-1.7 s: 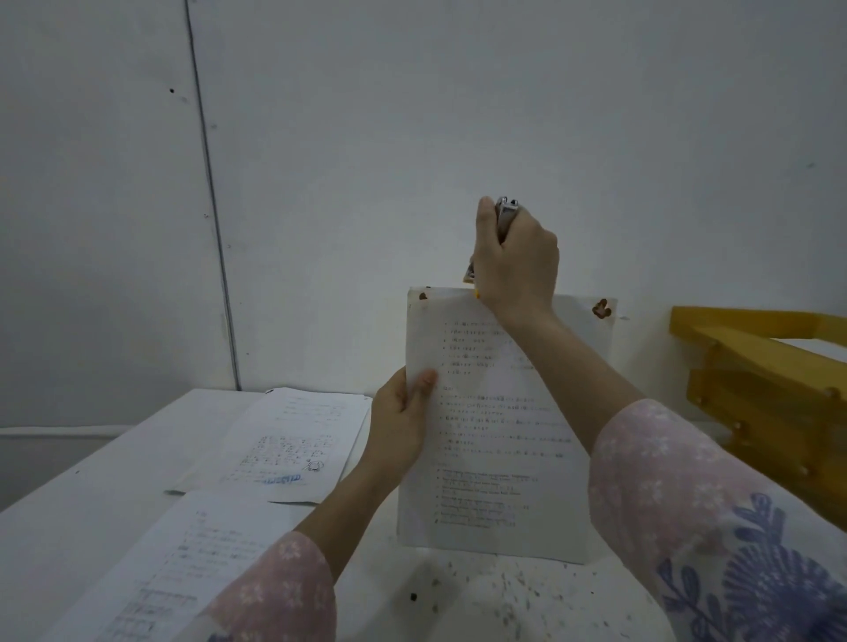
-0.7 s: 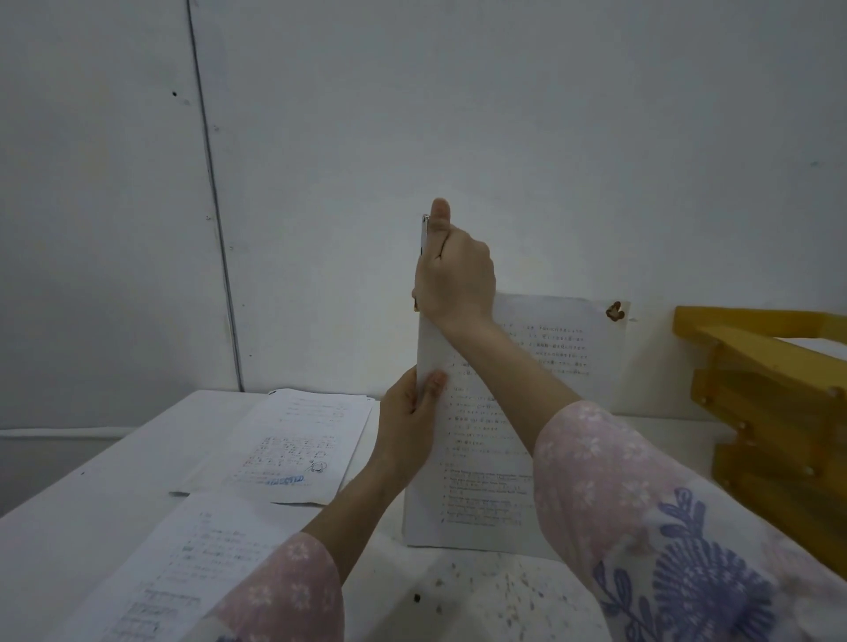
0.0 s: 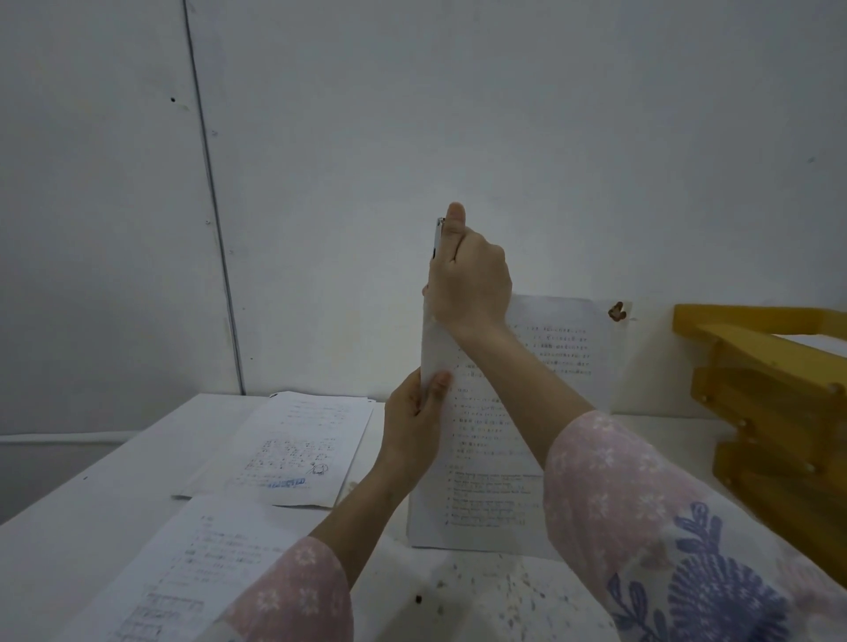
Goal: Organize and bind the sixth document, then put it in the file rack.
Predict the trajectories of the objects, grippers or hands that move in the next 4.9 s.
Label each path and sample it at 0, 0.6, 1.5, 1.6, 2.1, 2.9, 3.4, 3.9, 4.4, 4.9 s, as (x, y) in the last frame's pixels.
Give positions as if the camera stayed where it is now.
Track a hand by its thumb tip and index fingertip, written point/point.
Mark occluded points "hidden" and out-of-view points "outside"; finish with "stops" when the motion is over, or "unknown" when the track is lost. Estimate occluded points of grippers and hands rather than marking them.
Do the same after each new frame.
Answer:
gray and orange stapler: (438, 244) (435, 246) (550, 240) (597, 254) (635, 472) (665, 534) stops
document with butterfly sticker: (511, 428) (514, 430) (513, 425) (508, 425) (503, 427) (498, 424) (502, 420) (504, 414) (616, 389) outside
left hand: (444, 366)/(458, 378) (444, 369)/(459, 382) (439, 369)/(453, 373) (436, 370)/(449, 374) (435, 370)/(447, 372) (431, 370)/(443, 372) (439, 370)/(444, 368) (449, 419)/(454, 415) (550, 396)/(553, 385) (810, 425)/(822, 404)
right hand: (457, 203)/(436, 258) (447, 216)/(434, 270) (598, 173)/(542, 229) (637, 203)/(593, 240) (634, 471)/(636, 475) (559, 486)/(558, 446) (549, 495)/(556, 456) (554, 508)/(556, 465) (715, 489)/(705, 450) outside

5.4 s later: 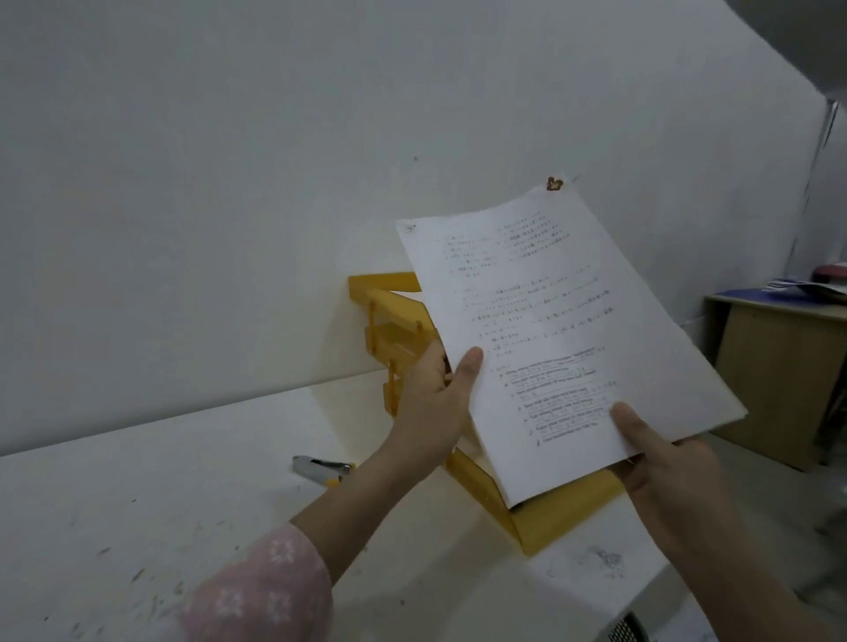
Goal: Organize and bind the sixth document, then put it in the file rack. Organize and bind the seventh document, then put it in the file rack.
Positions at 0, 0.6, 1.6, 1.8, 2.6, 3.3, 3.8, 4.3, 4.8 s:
document with butterfly sticker: (545, 331) (519, 297) (458, 307) (458, 305) (442, 296) (445, 297) (427, 297) stops
left hand: (475, 348)/(480, 331) (432, 346)/(408, 305) (450, 337)/(438, 295) (468, 348)/(458, 337) (490, 341)/(442, 333) (485, 344)/(447, 331) (475, 341)/(463, 306) (262, 384)/(249, 349) outside
right hand: (620, 409)/(613, 384) (560, 324)/(561, 320) (476, 319)/(484, 293) (480, 330)/(478, 318) (470, 316)/(461, 315) (476, 315)/(468, 315) (476, 303)/(471, 291) (305, 309)/(300, 285) (37, 552)/(28, 493)

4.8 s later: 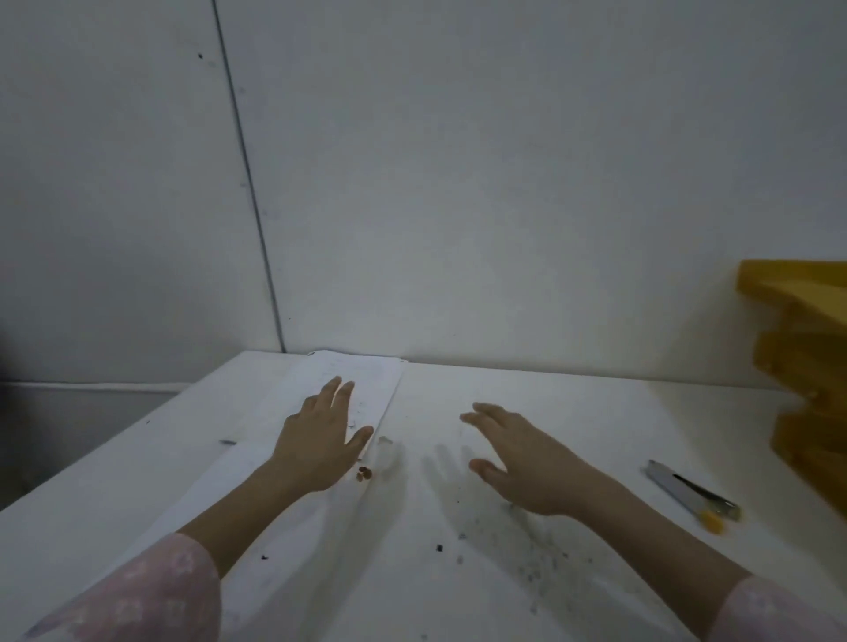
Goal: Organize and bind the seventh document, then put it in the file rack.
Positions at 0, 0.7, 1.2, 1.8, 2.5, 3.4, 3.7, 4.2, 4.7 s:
document with mushroom sticker: (265, 549) (265, 549) (236, 562) (254, 526) (472, 366) (516, 385) (513, 384) (522, 393) (527, 394)
left hand: (371, 421)/(349, 378) (261, 486)/(204, 472) (249, 497)/(211, 482) (236, 416)/(235, 402) (401, 292)/(397, 279) (457, 344)/(455, 336) (455, 348)/(452, 337) (459, 347)/(454, 338) (469, 361)/(465, 350)
right hand: (468, 455)/(461, 407) (335, 542)/(349, 483) (322, 558)/(347, 491) (318, 504)/(383, 441) (528, 359)/(530, 347) (615, 291)/(664, 237) (581, 259)/(586, 195) (583, 313)/(590, 289) (573, 339)/(583, 322)

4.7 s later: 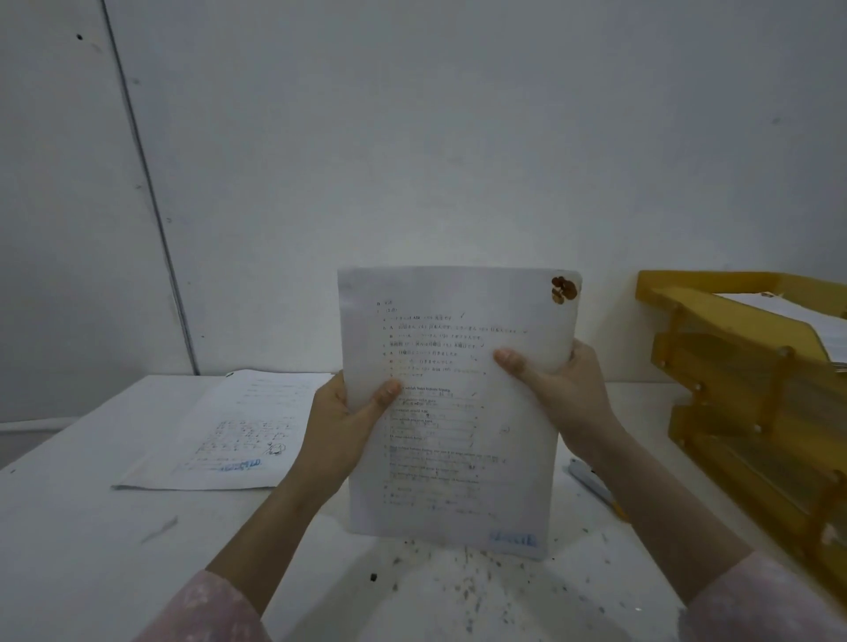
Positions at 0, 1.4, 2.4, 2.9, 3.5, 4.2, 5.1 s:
gray and orange stapler: (593, 484) (593, 484) (602, 208) (475, 212) (397, 230) (383, 226) (450, 209)
document with mushroom sticker: (454, 410) (445, 392) (456, 395) (471, 405) (476, 409) (480, 409) (472, 409)
left hand: (397, 377)/(393, 366) (395, 394)/(400, 386) (404, 396)/(410, 389) (416, 404)/(421, 395) (421, 406)/(425, 404) (428, 409)/(431, 408) (418, 404)/(422, 399)
right hand: (497, 351)/(506, 334) (551, 469)/(554, 419) (603, 157)/(584, 202) (469, 182)/(487, 216) (381, 197)/(414, 249) (402, 183)/(391, 252) (486, 144)/(459, 211)

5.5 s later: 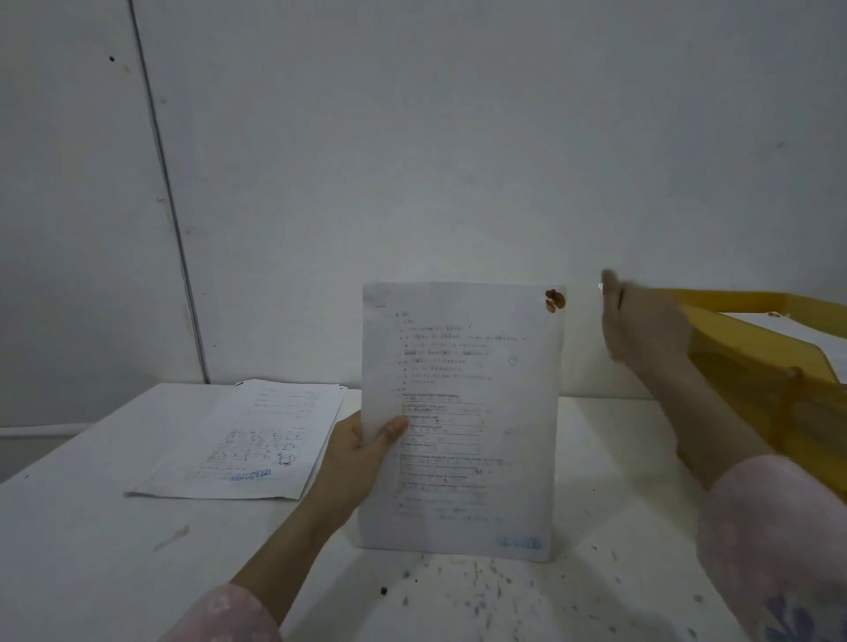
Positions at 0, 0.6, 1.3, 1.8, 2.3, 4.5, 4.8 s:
gray and orange stapler: (603, 291) hidden hidden (587, 507) stops
document with mushroom sticker: (459, 421) (454, 419) (455, 417) (453, 408) (497, 391) hidden outside
left hand: (405, 415)/(408, 408) (400, 414)/(403, 407) (400, 414)/(401, 406) (400, 422)/(405, 415) (436, 403)/(441, 390) unknown
right hand: (611, 270)/(613, 322) (545, 469)/(574, 485) (533, 428)/(508, 423) (509, 473)/(503, 445) (565, 469)/(560, 438) unknown

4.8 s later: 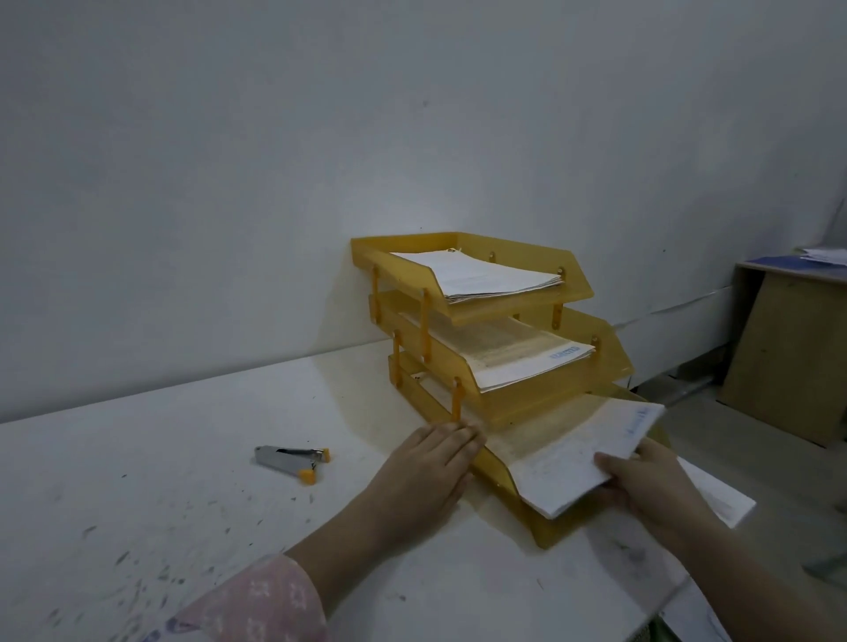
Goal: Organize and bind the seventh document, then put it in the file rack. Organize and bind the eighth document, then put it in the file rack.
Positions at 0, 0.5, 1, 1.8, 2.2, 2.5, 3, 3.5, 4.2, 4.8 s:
document with mushroom sticker: (562, 446) (529, 439) (521, 442) hidden hidden hidden hidden hidden hidden hidden
left hand: (471, 468)/(484, 438) (460, 476)/(477, 434) (457, 479)/(474, 433) (120, 525)/(138, 485) outside outside outside outside outside outside
right hand: (597, 461)/(601, 444) (544, 444)/(614, 398) (527, 434)/(565, 409) (310, 417)/(314, 400) (21, 515)/(29, 489) outside outside outside outside (78, 364)/(66, 352)

